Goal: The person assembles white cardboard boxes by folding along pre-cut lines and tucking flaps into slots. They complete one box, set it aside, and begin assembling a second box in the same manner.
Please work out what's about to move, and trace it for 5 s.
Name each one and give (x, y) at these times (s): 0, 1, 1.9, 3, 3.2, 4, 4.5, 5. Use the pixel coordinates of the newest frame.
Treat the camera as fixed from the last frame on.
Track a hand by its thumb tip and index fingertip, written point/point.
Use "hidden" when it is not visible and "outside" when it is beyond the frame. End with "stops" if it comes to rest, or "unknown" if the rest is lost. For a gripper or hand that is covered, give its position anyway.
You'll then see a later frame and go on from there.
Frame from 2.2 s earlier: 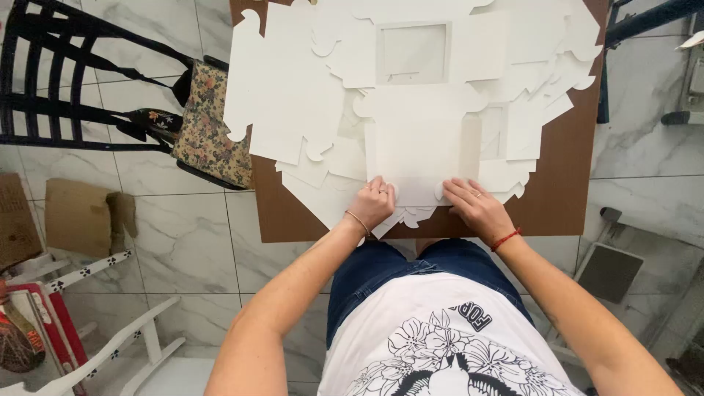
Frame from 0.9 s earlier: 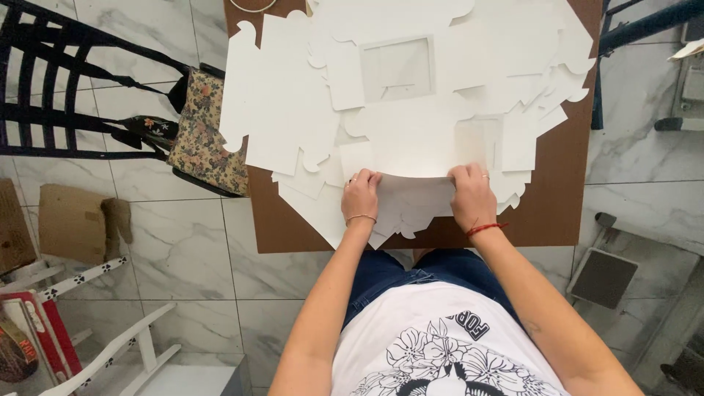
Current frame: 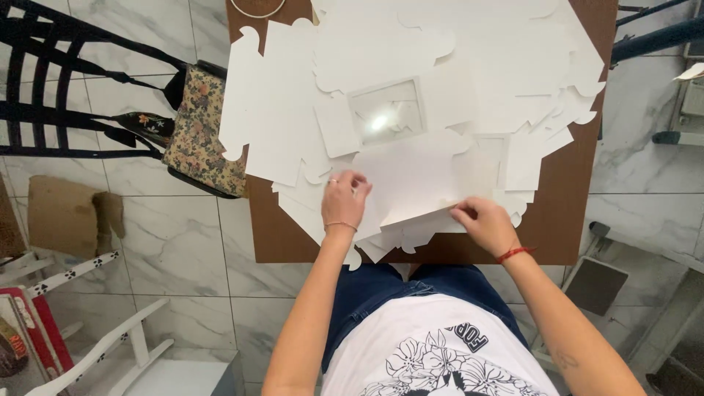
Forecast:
white cardboard box with clear window: (400, 143) (438, 151) (409, 177) (413, 168) (414, 166) (414, 176) (418, 175) (420, 179)
left hand: (370, 187)/(362, 184) (389, 189)/(375, 172) (400, 212)/(380, 178) (356, 114)/(349, 83) (370, 116)/(369, 78) (354, 158)/(330, 137) (376, 170)/(359, 133) (422, 168)/(396, 135)
right hand: (452, 213)/(455, 211) (499, 146)/(511, 133) (427, 217)/(446, 177) (470, 103)/(480, 83) (441, 117)/(461, 72) (486, 149)/(505, 130) (433, 182)/(455, 138) (434, 173)/(433, 147)

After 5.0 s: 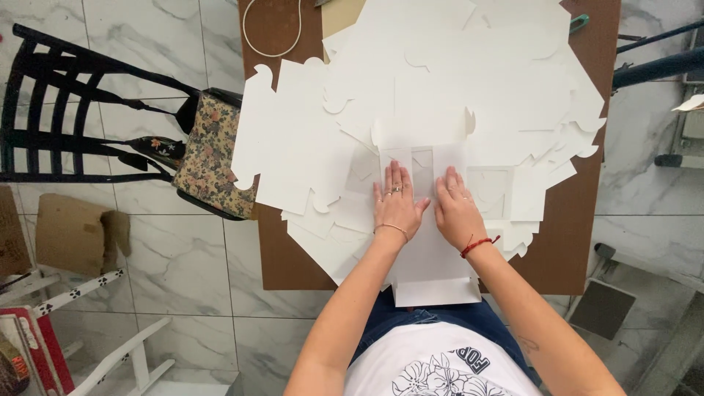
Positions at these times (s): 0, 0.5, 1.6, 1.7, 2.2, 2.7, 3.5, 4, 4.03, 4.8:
left hand: (428, 201)/(403, 170) (404, 191)/(396, 159) (393, 164)/(356, 135) (379, 173)/(365, 135) (368, 178)/(381, 144) (408, 188)/(411, 170) (411, 203)/(408, 171) (412, 204)/(410, 170) (412, 204)/(410, 170) (394, 167)/(394, 155)
right hand: (440, 205)/(439, 180) (441, 189)/(446, 163) (467, 138)/(493, 121) (472, 147)/(487, 118) (465, 162)/(442, 120) (441, 153)/(440, 132) (443, 157)/(433, 141) (444, 164)/(435, 143) (444, 162)/(436, 141) (427, 173)/(427, 158)

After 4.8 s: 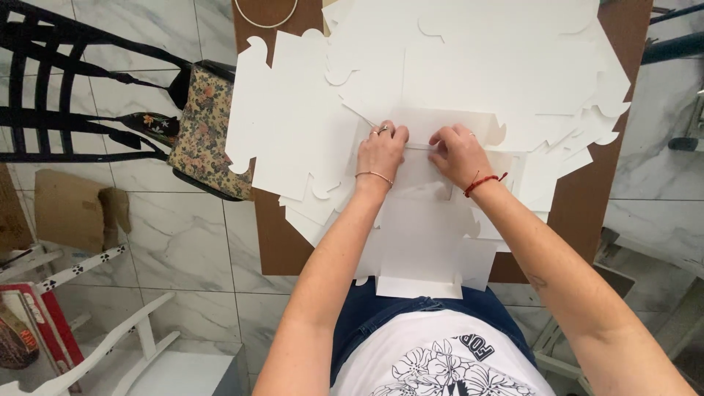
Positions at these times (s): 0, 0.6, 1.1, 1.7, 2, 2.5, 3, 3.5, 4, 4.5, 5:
white cardboard box with clear window: (422, 207) (423, 206) (426, 210) (428, 214) (427, 214) (424, 211) (426, 214) (430, 223) (426, 221) (432, 206) (429, 206)
left hand: (400, 154)/(399, 141) (402, 157)/(397, 146) (426, 187)/(423, 152) (423, 190)/(422, 161) (423, 195)/(419, 171) (385, 178)/(388, 171) (375, 211)/(364, 205) (386, 223)/(380, 210) (366, 265)/(362, 249) (338, 238)/(342, 216) (366, 234)/(370, 241)
right hand: (434, 160)/(435, 145) (437, 150)/(437, 144) (437, 136)/(443, 120) (437, 169)/(420, 151) (437, 178)/(417, 159) (499, 140)/(498, 110) (529, 216)/(529, 211) (479, 232)/(485, 222) (490, 275)/(499, 261) (517, 249)/(521, 233) (522, 248)/(509, 230)

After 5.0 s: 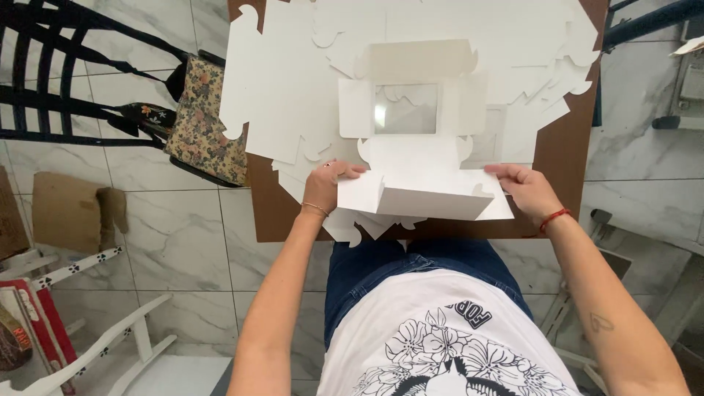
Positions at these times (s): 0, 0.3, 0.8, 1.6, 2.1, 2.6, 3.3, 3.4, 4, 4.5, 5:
white cardboard box with clear window: (412, 145) (415, 141) (415, 129) (415, 166) (411, 161) (406, 128) (398, 108) (399, 107) (399, 101) (405, 105) (422, 140)
left hand: (354, 176)/(357, 181) (354, 179)/(356, 174) (370, 170)/(355, 173) (354, 178)/(372, 170) (375, 181)/(364, 177) (346, 153)/(341, 156) (347, 154)/(344, 147) (353, 161)/(346, 150) (368, 144)/(346, 144) (359, 161)/(355, 159) (339, 149)/(339, 143)
right hand: (504, 181)/(490, 167) (489, 189)/(492, 151) (464, 160)/(475, 159) (490, 189)/(470, 187) (463, 176)/(462, 176) (460, 162)/(469, 148) (442, 134)/(455, 133) (445, 133)/(454, 130) (437, 131)/(454, 127) (499, 113)/(467, 133) (484, 162)/(477, 138)

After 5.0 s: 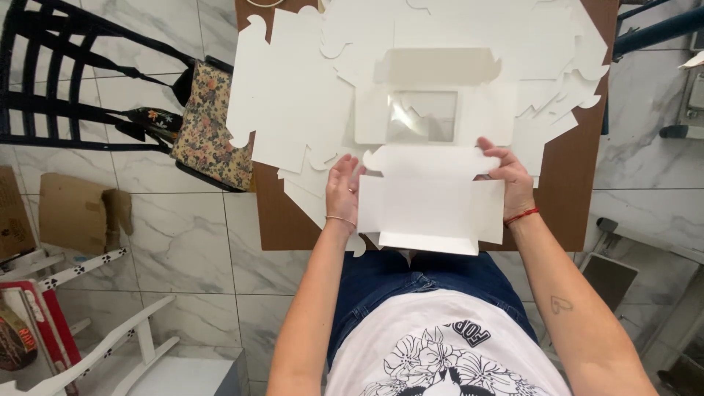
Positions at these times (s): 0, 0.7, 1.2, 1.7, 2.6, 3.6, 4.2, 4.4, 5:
white cardboard box with clear window: (429, 155) (439, 151) (436, 137) (428, 138) (433, 136) (425, 130) (422, 123) (421, 120) (405, 156)
left hand: (345, 163)/(345, 156) (502, 220)/(510, 216) (480, 212)/(485, 198) (467, 200)/(469, 182) (403, 188)/(433, 163) (415, 195)/(411, 190) (424, 198)/(420, 195) (419, 200)/(415, 195) (420, 211)/(421, 195)
right hand: (493, 178)/(485, 154) (468, 242)/(479, 246) (475, 242)/(480, 233) (481, 234)/(482, 229) (482, 204)/(485, 204) (419, 217)/(428, 227) (427, 207)/(442, 208) (425, 203)/(445, 203) (474, 185)/(473, 178)

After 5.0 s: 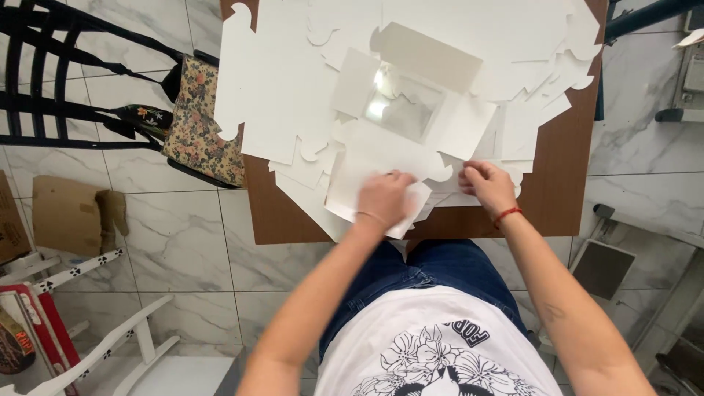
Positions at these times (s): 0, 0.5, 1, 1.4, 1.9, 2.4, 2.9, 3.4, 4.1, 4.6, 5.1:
white cardboard box with clear window: (396, 143) (379, 155) (374, 172) (373, 183) (381, 184) (379, 198) (381, 203) (380, 202) (364, 179) (359, 185) (385, 182)
left hand: (413, 199)/(414, 182) (407, 195)/(411, 184) (414, 205)/(416, 195) (412, 196)/(415, 204) (421, 214)/(403, 206) (416, 214)/(397, 203) (412, 217)/(401, 210) (419, 215)/(396, 213) (321, 228)/(310, 209) (308, 230)/(309, 221) (315, 214)/(317, 211)
right hand: (467, 170)/(466, 164) (428, 164)/(427, 159) (410, 192)/(424, 177) (414, 202)/(423, 189) (417, 223)/(427, 222) (426, 219)/(437, 217) (425, 222)/(437, 217) (424, 223)/(432, 216) (388, 242)/(395, 238) (329, 180)/(322, 181) (337, 180)/(342, 184)

